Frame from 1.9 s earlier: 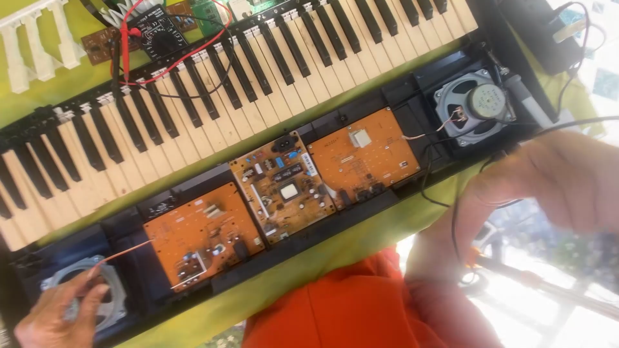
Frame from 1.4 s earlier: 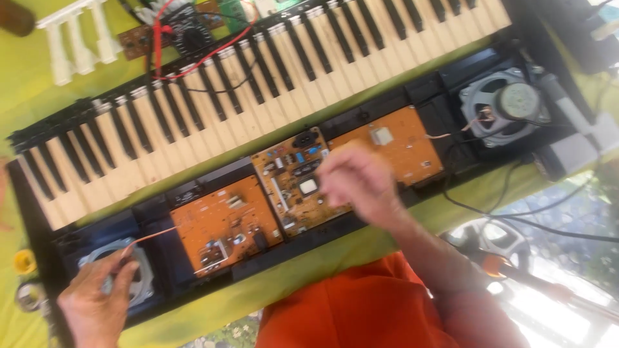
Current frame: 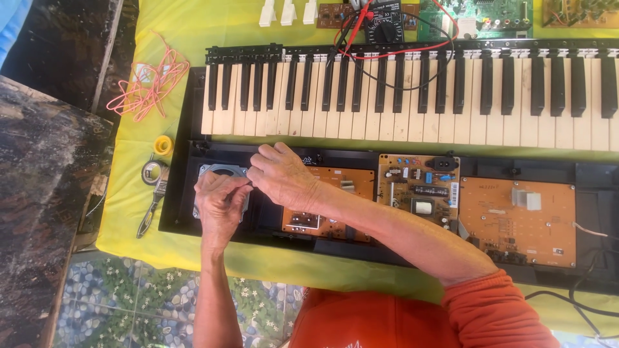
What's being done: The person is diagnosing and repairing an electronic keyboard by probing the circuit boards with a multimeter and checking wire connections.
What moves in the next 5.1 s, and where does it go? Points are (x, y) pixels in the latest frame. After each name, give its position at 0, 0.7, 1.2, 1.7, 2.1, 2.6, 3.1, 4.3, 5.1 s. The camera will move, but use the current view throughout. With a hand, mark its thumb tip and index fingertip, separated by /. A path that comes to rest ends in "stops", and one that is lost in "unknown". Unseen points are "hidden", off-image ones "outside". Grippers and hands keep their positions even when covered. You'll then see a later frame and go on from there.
left hand: (253, 185)/(251, 184) (248, 182)/(244, 183) (251, 181)/(246, 186) (252, 180)/(246, 181) (248, 179)/(246, 180) (243, 179)/(241, 179) (240, 178)/(239, 179) (244, 181)/(246, 184) (246, 182)/(245, 187)
right hand: (250, 180)/(261, 178) (248, 178)/(254, 177) (254, 180)/(257, 173) (251, 174)/(256, 172) (250, 172)/(253, 170) (249, 185)/(252, 177) (248, 187)/(249, 178) (248, 182)/(259, 176) (248, 184)/(256, 179)

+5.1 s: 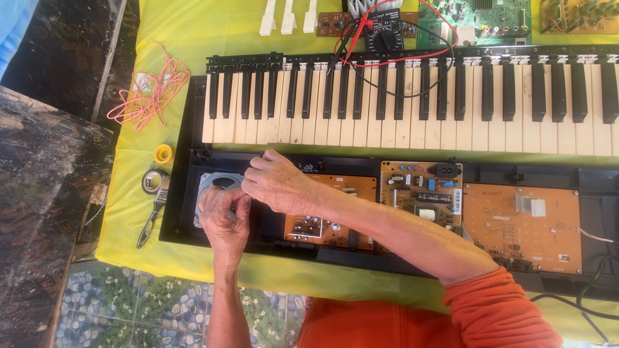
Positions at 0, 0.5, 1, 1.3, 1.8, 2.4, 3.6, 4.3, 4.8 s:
thin pink speaker wire: hidden (241, 189) (246, 188) (247, 188) (249, 187) (250, 186) (260, 185) (257, 189) (267, 186)
left hand: (247, 192)/(247, 196) (229, 194)/(236, 191) (241, 196)/(238, 199) (243, 192)/(245, 187) (249, 189)/(249, 191) (243, 186)/(249, 189) (258, 187)/(255, 178) (254, 186)/(253, 191) (264, 187)/(263, 188)
right hand: (249, 193)/(257, 188) (248, 181)/(258, 180) (247, 181)/(255, 177) (250, 184)/(252, 180) (248, 187)/(259, 184) (253, 184)/(263, 182) (264, 187)/(271, 183) (266, 197)/(271, 191) (269, 192)/(276, 184)

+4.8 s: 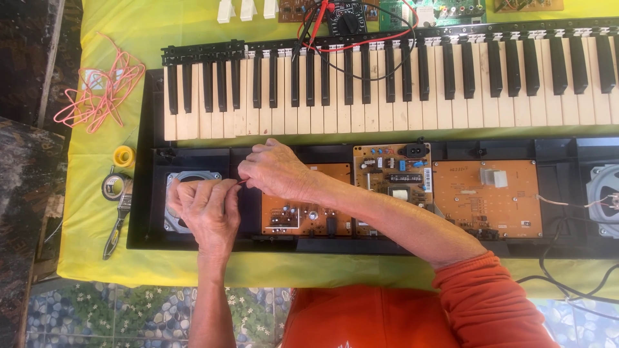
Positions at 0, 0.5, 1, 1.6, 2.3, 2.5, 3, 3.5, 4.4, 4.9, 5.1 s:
left hand: (237, 182)/(236, 183) (235, 181)/(235, 185) (225, 186)/(221, 176) (380, 156)/(380, 150) (384, 150)/(382, 149) (382, 150)/(381, 149) (380, 154)/(375, 154) (378, 154)/(374, 157) (391, 152)/(388, 153) (391, 151)/(391, 156) (390, 151)/(392, 157)
right hand: (243, 188)/(250, 179) (248, 187)/(250, 179) (327, 116)/(326, 124) (400, 144)/(400, 146) (394, 145)/(397, 144) (396, 143)/(403, 145) (396, 141)/(399, 140) (401, 132)/(406, 140) (405, 134)/(397, 135) (405, 136)/(405, 136) (408, 137)/(408, 137)

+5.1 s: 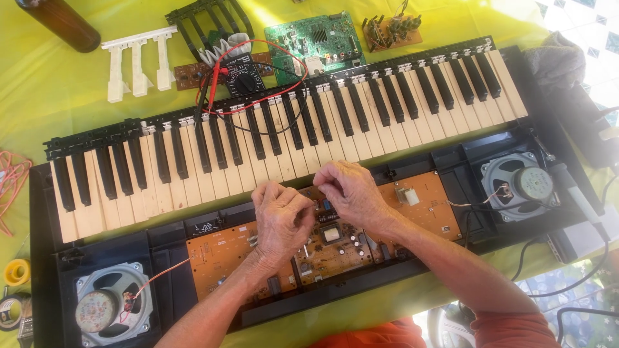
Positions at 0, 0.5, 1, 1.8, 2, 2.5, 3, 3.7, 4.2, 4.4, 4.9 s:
left hand: (308, 203)/(310, 209) (310, 204)/(309, 207) (310, 203)/(312, 208) (322, 205)/(321, 205) (322, 204)/(317, 210) (318, 202)/(316, 206) (317, 204)/(315, 206) (319, 203)/(318, 206) (313, 202)/(313, 206) stops
right hand: (320, 186)/(319, 187) (324, 192)/(319, 193) (329, 192)/(328, 198) (326, 193)/(327, 194) (322, 198)/(341, 197) (323, 197)/(333, 201) (325, 189)/(333, 197) (325, 195)/(324, 200) (322, 205)/(326, 197) (318, 203)/(327, 192) (323, 194)/(328, 197)

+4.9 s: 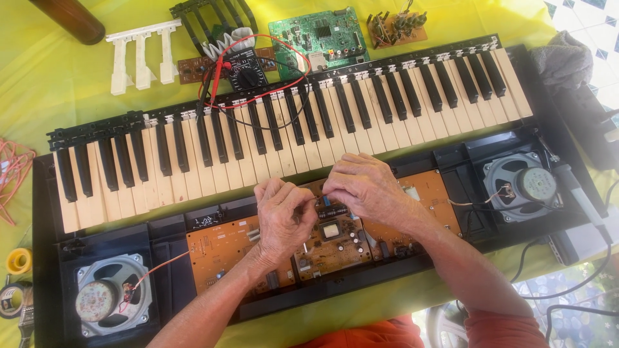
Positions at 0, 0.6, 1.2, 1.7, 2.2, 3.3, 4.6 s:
left hand: (311, 198)/(310, 204) (311, 195)/(307, 205) (308, 196)/(301, 205) (306, 196)/(301, 204) (306, 196)/(303, 206) (307, 194)/(309, 196) (319, 189)/(316, 194)
right hand: (324, 189)/(329, 193) (320, 193)/(331, 197) (320, 194)/(326, 195) (318, 193)/(324, 195) (318, 188)/(325, 187) (327, 187)/(316, 181) (335, 193)/(336, 193)

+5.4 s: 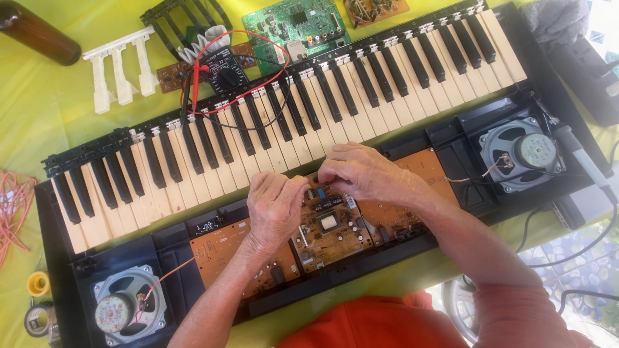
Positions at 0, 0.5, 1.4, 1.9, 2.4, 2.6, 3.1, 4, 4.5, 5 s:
left hand: (306, 183)/(303, 186) (307, 187)/(305, 192) (300, 200)/(296, 199) (305, 193)/(295, 199) (306, 192)/(302, 196) (309, 192)/(307, 190) (309, 191)/(309, 182) (284, 186)/(293, 198) (310, 191)/(307, 197) (313, 186)/(309, 192)

